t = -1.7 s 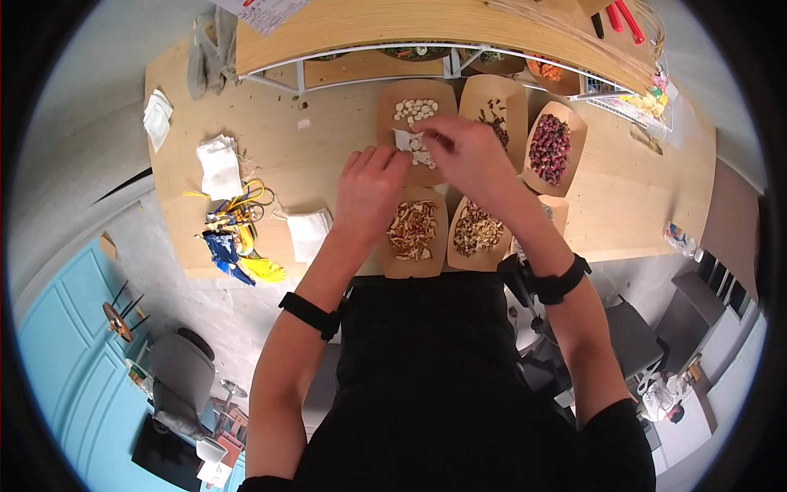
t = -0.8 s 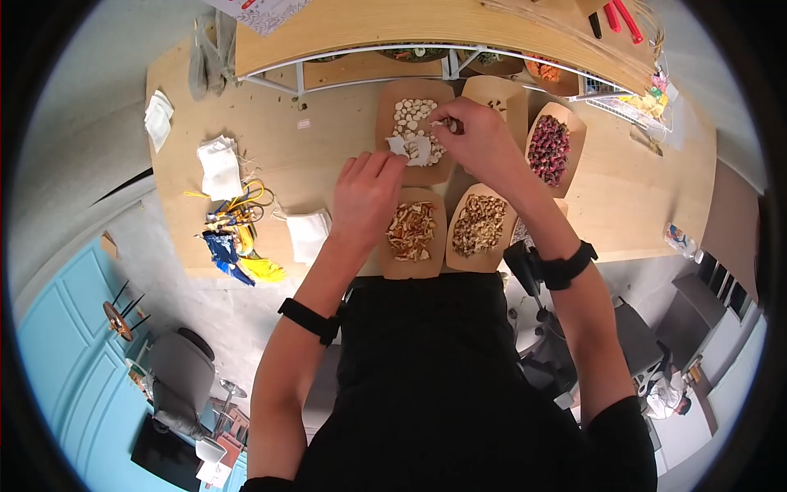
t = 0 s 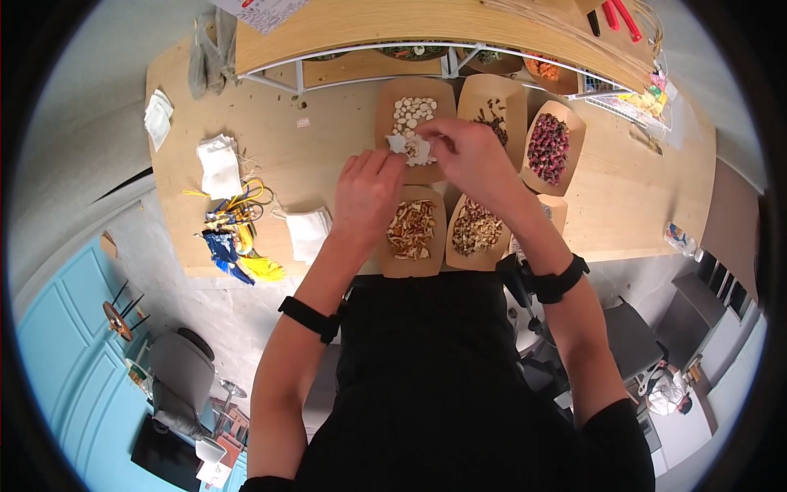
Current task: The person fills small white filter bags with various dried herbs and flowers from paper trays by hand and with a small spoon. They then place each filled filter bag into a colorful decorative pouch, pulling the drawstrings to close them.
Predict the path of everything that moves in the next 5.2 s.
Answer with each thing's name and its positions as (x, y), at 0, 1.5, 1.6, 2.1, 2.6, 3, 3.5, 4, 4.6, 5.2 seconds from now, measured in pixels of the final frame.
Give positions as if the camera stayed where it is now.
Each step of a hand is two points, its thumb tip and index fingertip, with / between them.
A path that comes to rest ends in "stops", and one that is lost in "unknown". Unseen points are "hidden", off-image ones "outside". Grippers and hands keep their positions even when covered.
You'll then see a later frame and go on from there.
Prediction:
white filter bag: (411, 148) (478, 323) (508, 332) (561, 366) (522, 403) (395, 409) (364, 321) (366, 266) (381, 232) (368, 284)
left hand: (399, 169)/(402, 161) (456, 316)/(479, 296) (487, 326)/(501, 306) (542, 362)/(548, 336) (520, 421)/(546, 377) (414, 388)/(426, 360) (378, 318)/(384, 287) (378, 275)/(372, 251) (385, 244)/(380, 213) (386, 265)/(384, 240)
right hand: (433, 148)/(426, 134) (526, 342)/(530, 328) (550, 357)/(554, 328) (592, 365)/(599, 359) (546, 416)/(552, 403) (417, 481)/(418, 479) (389, 366)/(382, 359) (410, 137)/(410, 112) (423, 159)/(425, 149) (437, 151)/(435, 135)

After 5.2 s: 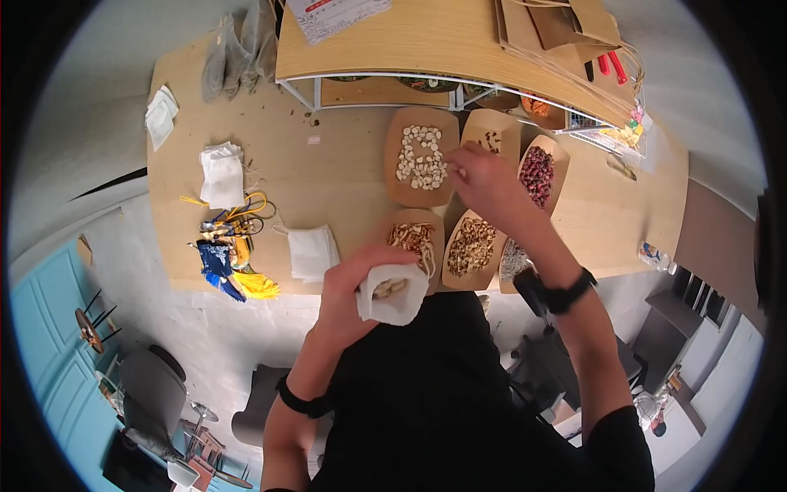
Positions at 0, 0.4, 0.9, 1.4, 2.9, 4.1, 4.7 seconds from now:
white filter bag: (392, 294) (382, 290) (411, 243) (427, 305) (499, 458) (427, 448) (377, 409)
left hand: (408, 276)/(410, 253) (397, 287)/(394, 256) (412, 261)/(415, 222) (433, 303)/(450, 263) (508, 446)/(522, 421) (453, 445)/(449, 435) (383, 414)/(402, 366)
right hand: (451, 176)/(450, 162) (424, 174)/(421, 157) (459, 210)/(453, 192) (483, 359)/(472, 343) (550, 461)/(545, 453) (470, 430)/(475, 436) (395, 424)/(406, 410)

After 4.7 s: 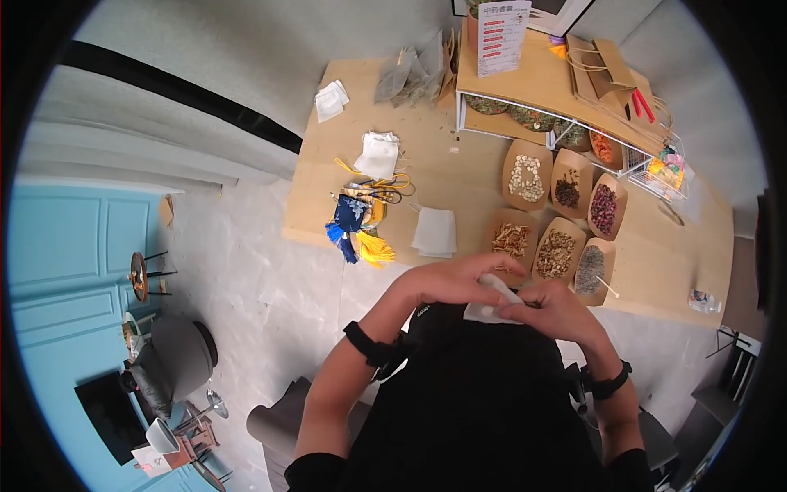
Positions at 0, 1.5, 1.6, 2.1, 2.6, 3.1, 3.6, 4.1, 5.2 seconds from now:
white filter bag: (492, 303) (515, 265) (529, 274) (596, 305) (570, 300) (556, 331) (560, 334) (546, 328) (549, 313)
blue patterned drawstring pouch: (349, 213) (450, 284) (468, 290) (498, 323) (429, 327) (496, 327) (508, 333) (507, 338) (537, 314)
left hand: (500, 300)/(518, 263) (444, 309)/(451, 232) (464, 317)/(476, 239) (484, 350)/(518, 280) (432, 342)/(429, 333) (499, 352)/(507, 341) (511, 362)/(522, 340) (508, 355)/(508, 334) (537, 334)/(544, 309)
right hand: (507, 314)/(513, 314) (517, 280)/(534, 289) (531, 288)/(546, 296) (599, 317)/(601, 326) (575, 308)/(579, 316) (563, 342)/(568, 341) (557, 343)/(564, 338) (549, 331)/(542, 324) (575, 340)/(572, 312)

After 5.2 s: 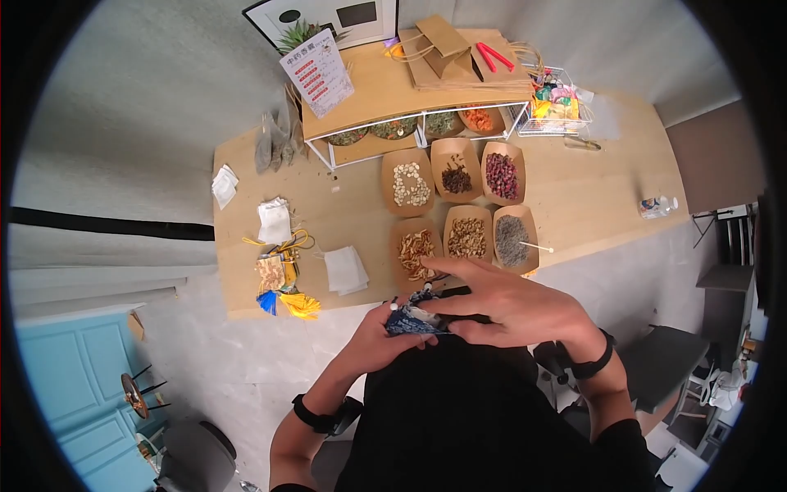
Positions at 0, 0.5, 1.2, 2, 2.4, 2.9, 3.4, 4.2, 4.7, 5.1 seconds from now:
white filter bag: (423, 315) (423, 315) (422, 315) (440, 313) hidden hidden hidden hidden hidden hidden
blue patterned drawstring pouch: (412, 320) (417, 307) (426, 316) (448, 313) (473, 303) (513, 278) (514, 230) (577, 232) (578, 233) (640, 232)
left hand: (427, 337)/(429, 310) (432, 332)/(430, 304) (444, 341)/(439, 305) (463, 336)/(467, 297) (484, 330)/(484, 290) (499, 277)/(497, 266) (418, 207)/(453, 210) (557, 199)/(565, 221) (542, 190)/(544, 203) (440, 223)/(437, 224)
right hand: (456, 332)/(432, 309) (455, 340)/(434, 310) (485, 350)/(460, 326) (495, 343)/(468, 315) (517, 332)/(498, 303) (539, 281)/(545, 270) (560, 259)/(567, 258) (550, 258)/(554, 222) (568, 243)/(565, 242) (637, 228)/(629, 222)

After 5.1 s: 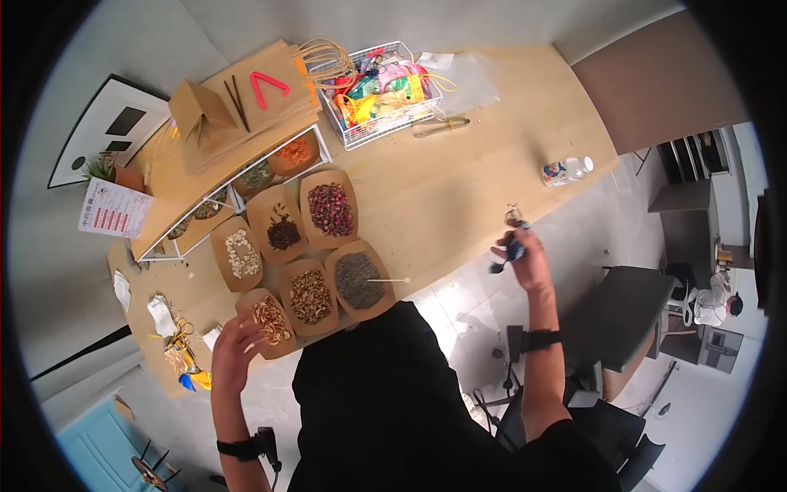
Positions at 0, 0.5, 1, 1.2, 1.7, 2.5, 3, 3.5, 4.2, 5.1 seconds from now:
blue patterned drawstring pouch: (514, 245) (508, 188) (466, 207) (470, 215) (478, 206) (479, 215) stops
white filter bag: (211, 337) (211, 337) (211, 337) (211, 337) (211, 337) (219, 341) (221, 342) (194, 356) (217, 394) (225, 396)
left hand: (237, 322)/(246, 315) (234, 358)/(241, 353) (247, 367)/(255, 363) (245, 367)/(253, 363) (246, 385)/(250, 383) (225, 341)/(218, 342) (221, 342)/(219, 344) (195, 367)/(195, 369) (218, 404)/(215, 399) (228, 404)/(225, 400)
right hand: (518, 230)/(507, 222) (504, 171)/(502, 183) (454, 211)/(479, 207) (460, 221)/(483, 203) (478, 212)/(498, 196) (438, 339)/(441, 334) (430, 348)/(431, 344) (430, 340)/(431, 335) (233, 416)/(218, 410) (243, 411)/(236, 405)

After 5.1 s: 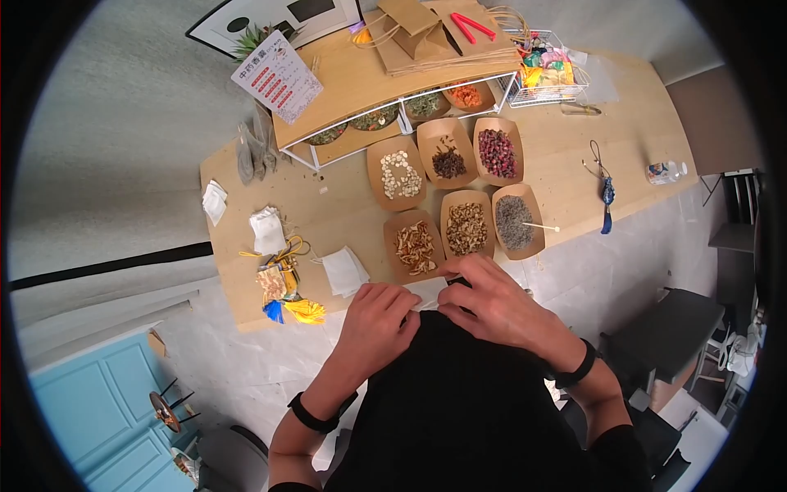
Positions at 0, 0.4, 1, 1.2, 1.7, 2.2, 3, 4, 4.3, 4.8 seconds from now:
white filter bag: (425, 293) (432, 291) (425, 287) (418, 287) (423, 220) (438, 176) (442, 168) (444, 154) (449, 146) (450, 147)
left hand: (411, 311)/(415, 302) (413, 307)/(417, 295) (413, 301)/(408, 293) (409, 300)/(401, 294) (421, 231)/(416, 226) (437, 197)/(437, 183) (437, 169)/(434, 170) (434, 151)/(431, 154) (439, 143)/(436, 147) (443, 147)/(440, 147)
right hand: (449, 312)/(451, 300) (462, 302)/(456, 292) (454, 298)/(455, 292) (440, 296)/(445, 288) (439, 234)/(447, 235) (460, 200)/(457, 192) (459, 184)/(449, 172) (461, 145)/(458, 138) (457, 133)/(453, 127) (462, 144)/(457, 142)

